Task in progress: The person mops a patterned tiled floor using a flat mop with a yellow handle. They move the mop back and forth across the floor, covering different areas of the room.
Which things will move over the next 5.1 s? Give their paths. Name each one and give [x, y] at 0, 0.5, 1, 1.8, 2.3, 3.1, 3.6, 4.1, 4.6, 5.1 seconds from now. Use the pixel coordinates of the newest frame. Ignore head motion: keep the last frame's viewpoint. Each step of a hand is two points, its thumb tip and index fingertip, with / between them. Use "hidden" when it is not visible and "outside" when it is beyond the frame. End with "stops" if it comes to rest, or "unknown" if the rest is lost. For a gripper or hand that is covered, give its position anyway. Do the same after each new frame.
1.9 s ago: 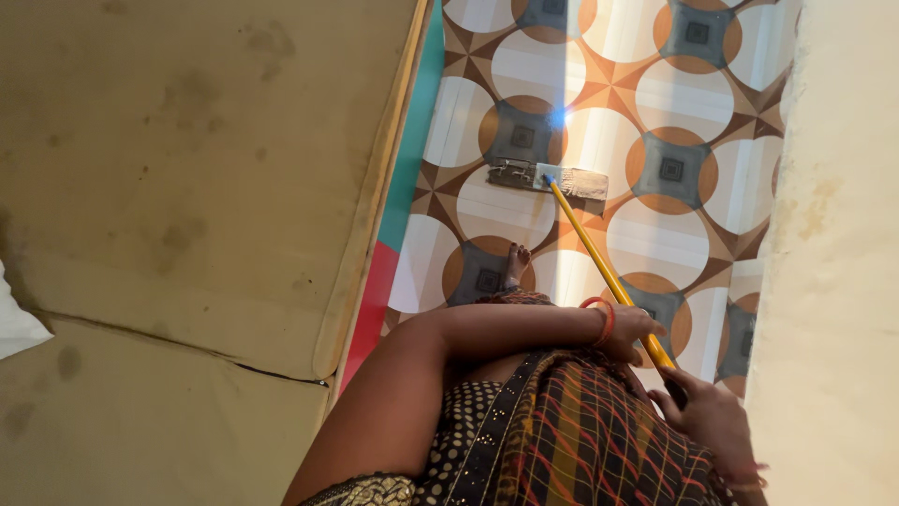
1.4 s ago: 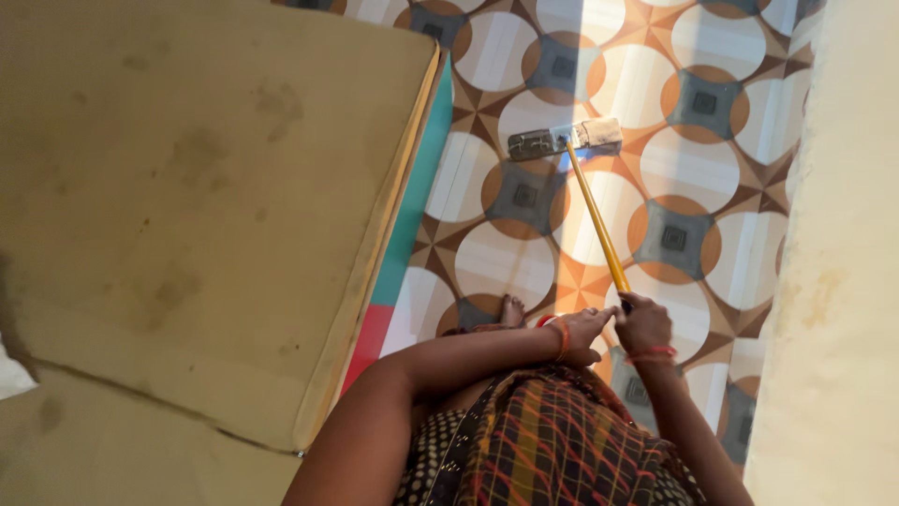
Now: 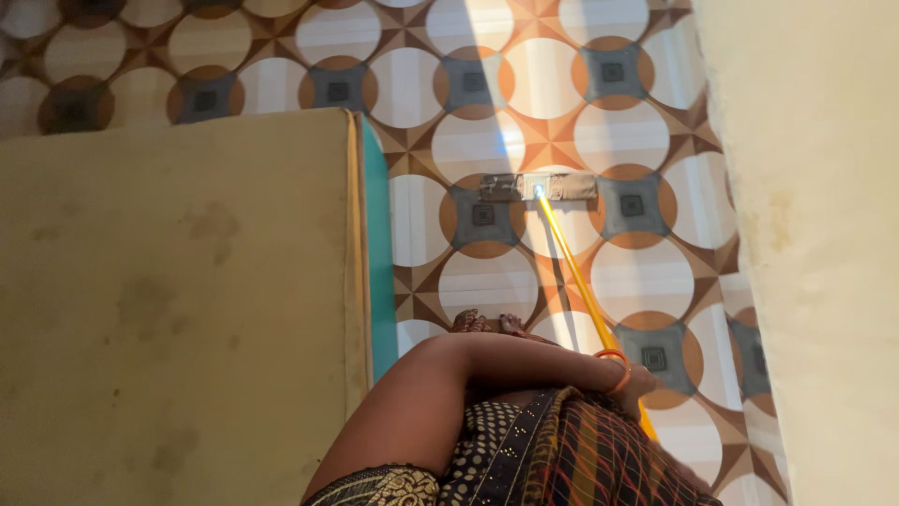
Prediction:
flat mop with yellow handle: [576, 273] [573, 265] [579, 120] [584, 42] [559, 183] [574, 65] outside outside [616, 116] [634, 109]
left hand: [637, 420]/[655, 391] [602, 403]/[622, 367] [566, 295]/[577, 269] [567, 195]/[565, 162] [592, 319]/[637, 309] [566, 181]/[596, 141] [562, 88]/[566, 54] [572, 97]/[580, 65] [595, 203]/[636, 181] [587, 196]/[623, 177]
right hand: [641, 420]/[646, 407] [611, 406]/[621, 390] [596, 212]/[600, 207] [593, 143]/[600, 125] [599, 329]/[617, 312] [595, 154]/[603, 151] [615, 6]/[620, 1] [661, 53]/[668, 44] [616, 250]/[628, 241] [649, 224]/[663, 214]

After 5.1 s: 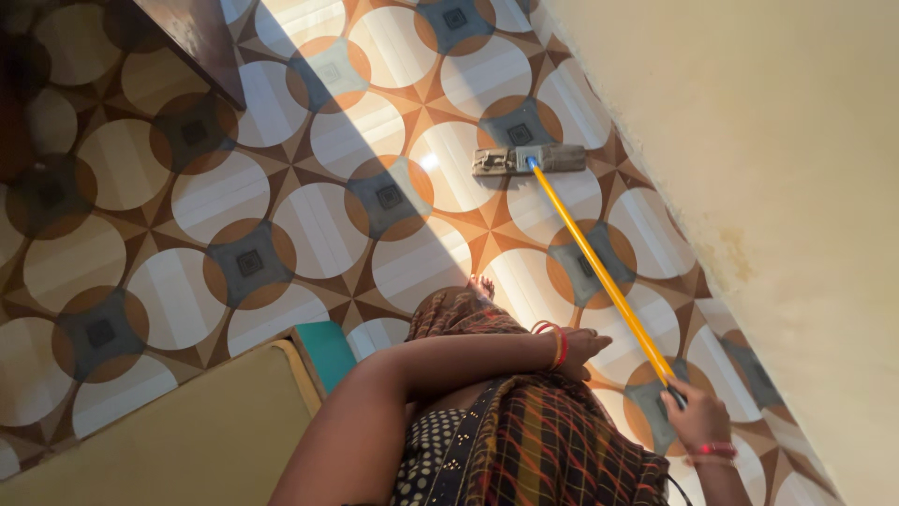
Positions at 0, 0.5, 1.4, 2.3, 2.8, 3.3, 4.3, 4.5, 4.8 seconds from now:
flat mop with yellow handle: [589, 253] [563, 79] [520, 29] [489, 127] [439, 5] outside [436, 52] [434, 59] [404, 29]
left hand: [586, 380]/[611, 338] [562, 268]/[570, 233] [556, 197]/[556, 163] [565, 214]/[589, 178] [504, 124]/[500, 66] [457, 39]/[438, 7] [509, 120]/[524, 89] [508, 123]/[524, 95] [487, 108]/[500, 70]
right hand: [661, 392]/[668, 373] [637, 170]/[637, 149] [570, 129]/[573, 109] [584, 221]/[586, 201] [501, 82]/[497, 71] outside [529, 113]/[526, 90] [523, 116]/[526, 97] [487, 87]/[485, 68]

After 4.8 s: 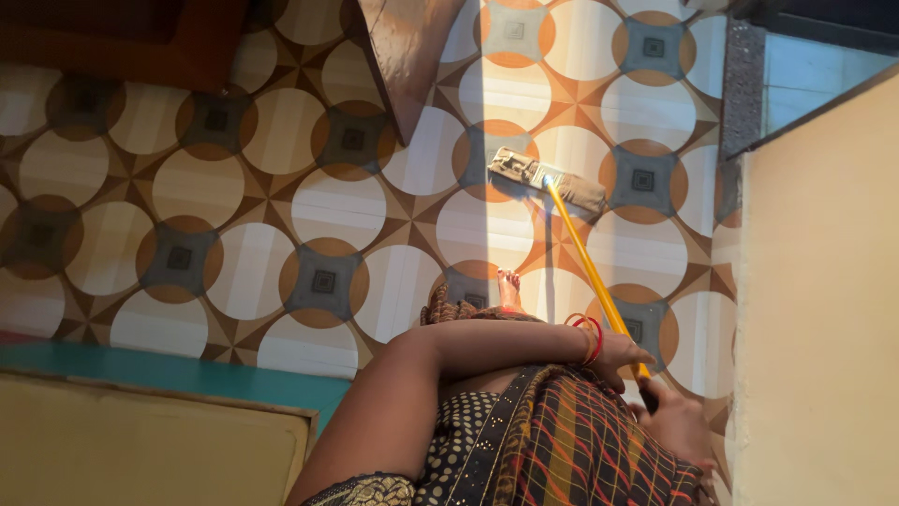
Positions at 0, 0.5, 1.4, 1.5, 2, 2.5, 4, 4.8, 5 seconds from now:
flat mop with yellow handle: [587, 263] [588, 105] [577, 34] [573, 62] [570, 240] [555, 234] [532, 139] [405, 287] [347, 243]
left hand: [617, 393]/[654, 360] [586, 290]/[602, 240] [582, 251]/[585, 215] [587, 262]/[595, 223] [613, 344]/[638, 300] [611, 352]/[636, 308] [587, 262]/[575, 201] [562, 304]/[554, 293] [490, 291]/[485, 266]
right hand: [631, 407]/[642, 379] [609, 206]/[619, 182] [603, 130]/[606, 104] [614, 159]/[614, 135] [658, 372]/[660, 333] [632, 355]/[635, 328] [597, 249]/[587, 219] [603, 327]/[591, 314] [496, 269]/[483, 268]

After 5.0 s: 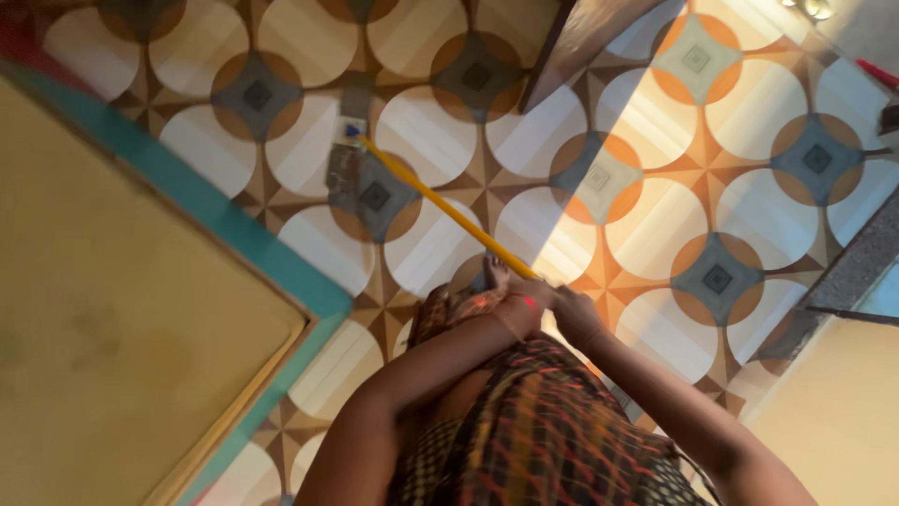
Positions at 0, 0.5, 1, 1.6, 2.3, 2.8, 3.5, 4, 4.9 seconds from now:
flat mop with yellow handle: [434, 198] [359, 77] [360, 127] [452, 239] [296, 139] [205, 8] [302, 149] [335, 224] [167, 32]
left hand: [537, 322]/[546, 295] [507, 262]/[480, 208] [503, 263]/[487, 216] [542, 290]/[542, 257] [432, 251]/[409, 193] [372, 226]/[342, 184] [387, 261]/[371, 206] [412, 292]/[420, 254] [333, 159]/[284, 121]
right hand: [556, 307]/[544, 298] [443, 152]/[431, 138] [472, 201]/[457, 186] [602, 324]/[598, 297] [405, 215]/[400, 195] [297, 83]/[294, 76] [409, 250]/[400, 224] [415, 317]/[411, 296] [275, 92]/[270, 76]

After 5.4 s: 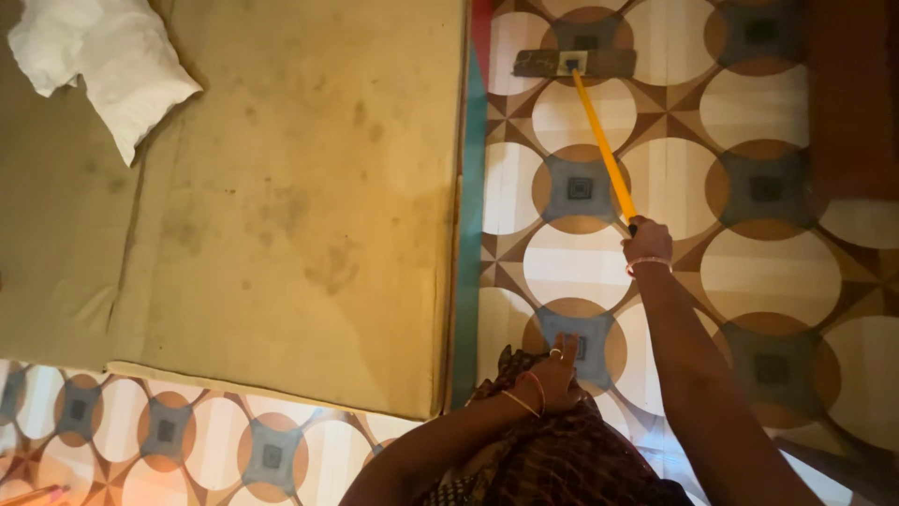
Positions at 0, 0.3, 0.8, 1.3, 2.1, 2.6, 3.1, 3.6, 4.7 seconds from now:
flat mop with yellow handle: [597, 134] [586, 211] [595, 425] [577, 421] [555, 150] [592, 176] [657, 442] [671, 502] [770, 104]
left hand: [583, 394]/[571, 332] [588, 423]/[591, 354] outside/[656, 503] outside [594, 391]/[586, 322] [584, 397]/[584, 332] [600, 501]/[641, 443] outside/[641, 477] [593, 366]/[595, 327]
right hand: [621, 241]/[630, 221] [616, 338]/[625, 317] outside outside [593, 245]/[600, 234] [663, 291]/[666, 282] outside outside [751, 206]/[763, 200]

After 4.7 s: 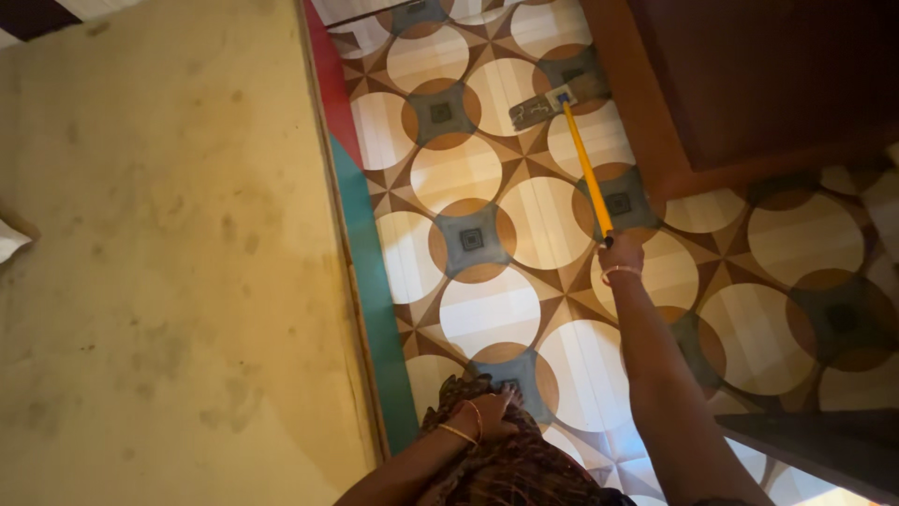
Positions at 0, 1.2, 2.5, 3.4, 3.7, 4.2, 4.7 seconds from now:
flat mop with yellow handle: [584, 162] [532, 368] [541, 18] [494, 254] [496, 264] [497, 156] [514, 38]
left hand: [517, 432]/[509, 388] [530, 456]/[564, 431] [459, 263]/[459, 240] [525, 355]/[563, 336] [509, 371]/[546, 363] [508, 274]/[541, 229] [503, 216]/[512, 170]
right hand: [599, 246]/[606, 238] outside [540, 86]/[556, 71] [512, 396]/[534, 373] [506, 397]/[535, 383] [526, 246]/[543, 231] [538, 112]/[542, 105]

